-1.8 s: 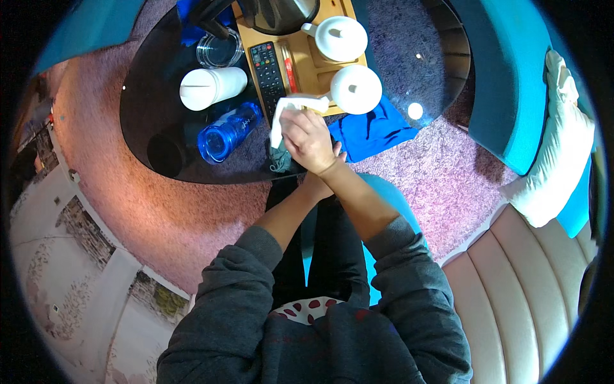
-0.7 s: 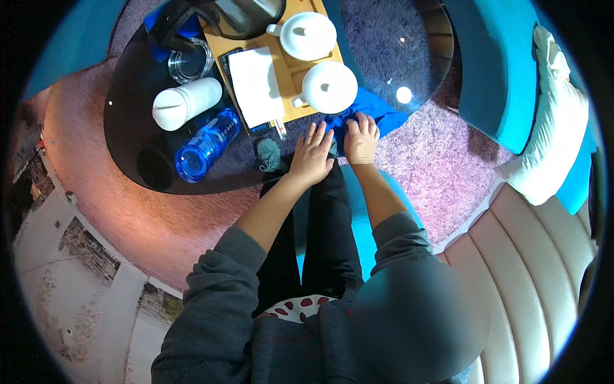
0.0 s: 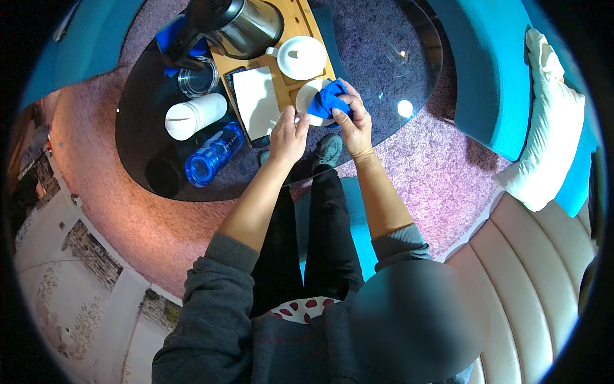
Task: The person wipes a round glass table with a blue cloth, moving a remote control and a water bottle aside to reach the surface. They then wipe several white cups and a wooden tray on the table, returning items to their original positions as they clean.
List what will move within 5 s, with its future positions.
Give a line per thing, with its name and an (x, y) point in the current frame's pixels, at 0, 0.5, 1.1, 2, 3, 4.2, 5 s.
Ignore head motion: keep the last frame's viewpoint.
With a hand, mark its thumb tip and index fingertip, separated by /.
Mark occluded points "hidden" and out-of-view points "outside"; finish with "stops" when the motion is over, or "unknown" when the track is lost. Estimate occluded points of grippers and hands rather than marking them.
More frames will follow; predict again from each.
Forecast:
blue cleaning cloth: (331, 100) (394, 106) (405, 97) (332, 72) (376, 50) (409, 58) (298, 59)
white lidded mug: (313, 101) (371, 103) (383, 96) (391, 99) stops
white lidded mug: (301, 58) (301, 58) (301, 58) (306, 56) (356, 35) (382, 49) (382, 49)
left hand: (307, 114)/(296, 113) (373, 125)/(355, 122) (383, 120)/(369, 111) (306, 82)/(291, 30) (357, 62)/(346, 5) (384, 71)/(375, 30) (317, 130)/(302, 100)
right hand: (331, 112)/(333, 104) (397, 115)/(400, 109) (399, 108)/(402, 105) (333, 79)/(334, 73) (376, 54)/(376, 48) (410, 67)/(414, 58) (282, 82)/(286, 58)

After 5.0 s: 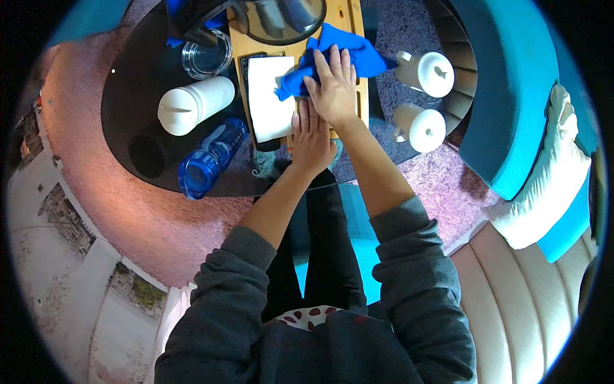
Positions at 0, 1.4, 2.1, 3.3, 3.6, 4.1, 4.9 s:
white paper napkin: (270, 98) (270, 98) (270, 98) (200, 168) (201, 120) (195, 139) (195, 139)
blue cleaning cloth: (334, 58) (328, 88) (337, 84) (332, 101) stops
left hand: (330, 138)/(322, 103) (306, 141)/(289, 103) (296, 150)/(287, 115) (242, 215)/(221, 188) (251, 170)/(233, 138) (276, 196)/(270, 166) (287, 139)/(284, 112)
right hand: (306, 78)/(318, 52) (321, 118)/(312, 98) (318, 117)/(308, 96) (280, 167)/(283, 153) (271, 154)/(269, 142) (289, 152)/(288, 142) (306, 146)/(305, 137)

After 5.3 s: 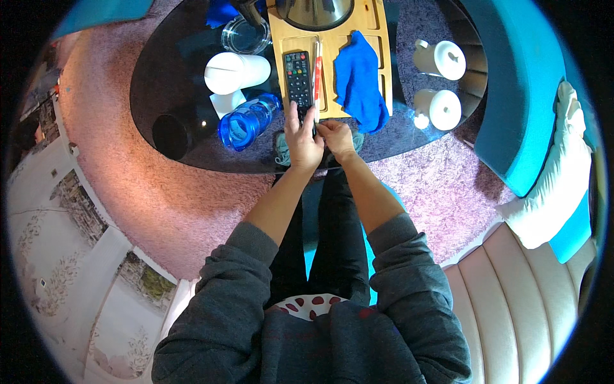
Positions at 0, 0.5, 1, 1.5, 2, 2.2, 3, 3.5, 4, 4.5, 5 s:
blue cleaning cloth: (360, 82) (360, 82) (360, 82) (360, 82) (360, 82) (361, 68) (371, 197) (332, 345) (353, 304) (300, 317) (324, 266)
black remote control: (299, 86) (306, 139) (293, 156) (291, 159) (313, 136) (327, 129) (342, 195) (258, 308) (251, 318) (253, 330) (245, 346)
chopsticks in red and clear wrapper: (318, 81) (297, 124) (297, 130) (288, 107) (280, 96) (280, 96) hidden hidden hidden hidden hidden
left hand: (314, 133)/(315, 107) (304, 184)/(307, 161) (291, 198)/(294, 175) (289, 200)/(291, 178) (311, 174)/(298, 136) (307, 167)/(309, 135) (309, 259)/(283, 218) (276, 281)/(205, 261) (265, 287)/(196, 273) (262, 296)/(198, 297) (247, 305)/(200, 325)
right hand: (316, 127)/(318, 125) (316, 175)/(316, 176) (305, 184)/(306, 187) (303, 143)/(296, 135) (347, 111)/(352, 102) (357, 103)/(356, 88) (364, 193)/(421, 122) (269, 284)/(242, 257) (311, 267)/(296, 265) (323, 276)/(312, 288) (408, 256)/(403, 260)

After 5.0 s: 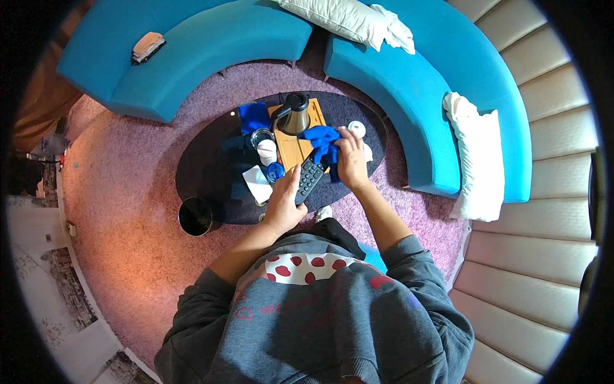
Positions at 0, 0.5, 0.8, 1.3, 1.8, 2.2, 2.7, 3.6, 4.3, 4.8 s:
blue cleaning cloth: (323, 144) (345, 153) (322, 168) (301, 171) (304, 164) (313, 157) (301, 141) (306, 154) (323, 168) (329, 184)
black remote control: (311, 175) (321, 161) (311, 151) (283, 143) (289, 130) (291, 135) (289, 123) (303, 128) (312, 156) (329, 168)
left hand: (301, 204)/(299, 164) (304, 205)/(299, 169) (303, 185)/(291, 153) (255, 157)/(287, 149) (295, 158)/(273, 130) (321, 193)/(307, 147) (297, 175)/(287, 134) (314, 191)/(300, 144) (304, 185)/(307, 156) (321, 200)/(321, 173)
right hand: (342, 151)/(337, 143) (343, 145)/(335, 138) (315, 164)/(314, 152) (290, 198)/(285, 179) (291, 178)/(304, 150) (306, 164)/(305, 141) (289, 172)/(294, 139) (312, 159)/(310, 127) (326, 154)/(329, 137) (334, 184)/(338, 176)

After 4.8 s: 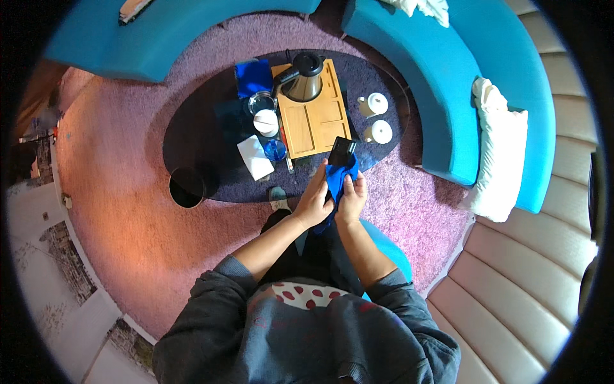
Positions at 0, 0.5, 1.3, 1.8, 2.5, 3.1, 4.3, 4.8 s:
blue cleaning cloth: (339, 180) (343, 147) (300, 131) (302, 129) (298, 131) (297, 125) (298, 131) (304, 141)
black remote control: (341, 156) (333, 130) (333, 143) (320, 152) (318, 155) (331, 144) (321, 152) (324, 166)
left hand: (327, 196)/(329, 165) (332, 163)/(328, 137) (328, 160)/(329, 147) (320, 165)/(309, 139) (316, 170)/(305, 148) (318, 169)/(308, 147) (317, 169)/(315, 149) (314, 185)/(315, 167)
right hand: (345, 177)/(349, 167) (348, 145)/(352, 138) (301, 156)/(292, 146) (310, 132)/(305, 121) (306, 146)/(299, 137) (296, 129)/(293, 115) (305, 138)/(292, 130) (318, 153)/(304, 150)

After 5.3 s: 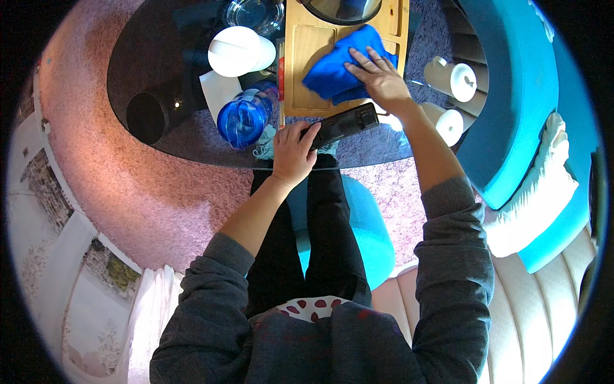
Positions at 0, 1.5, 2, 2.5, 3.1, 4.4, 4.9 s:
blue cleaning cloth: (347, 65) (329, 89) (346, 89) (337, 68) (360, 79) (369, 58) (364, 44)
black remote control: (340, 126) (334, 61) (317, 67) (323, 41) (307, 71) stops
left hand: (313, 150)/(318, 124) (324, 118)/(328, 102) (313, 99)/(298, 72) (329, 101)/(310, 73) (346, 123)/(341, 89) (365, 92)/(357, 59) (362, 72)/(354, 43)
right hand: (365, 79)/(346, 64) (335, 121)/(338, 102) (347, 116)/(352, 103) (331, 91)/(333, 76) (351, 108)/(355, 87) (361, 78)/(361, 58) (364, 68)/(366, 46)

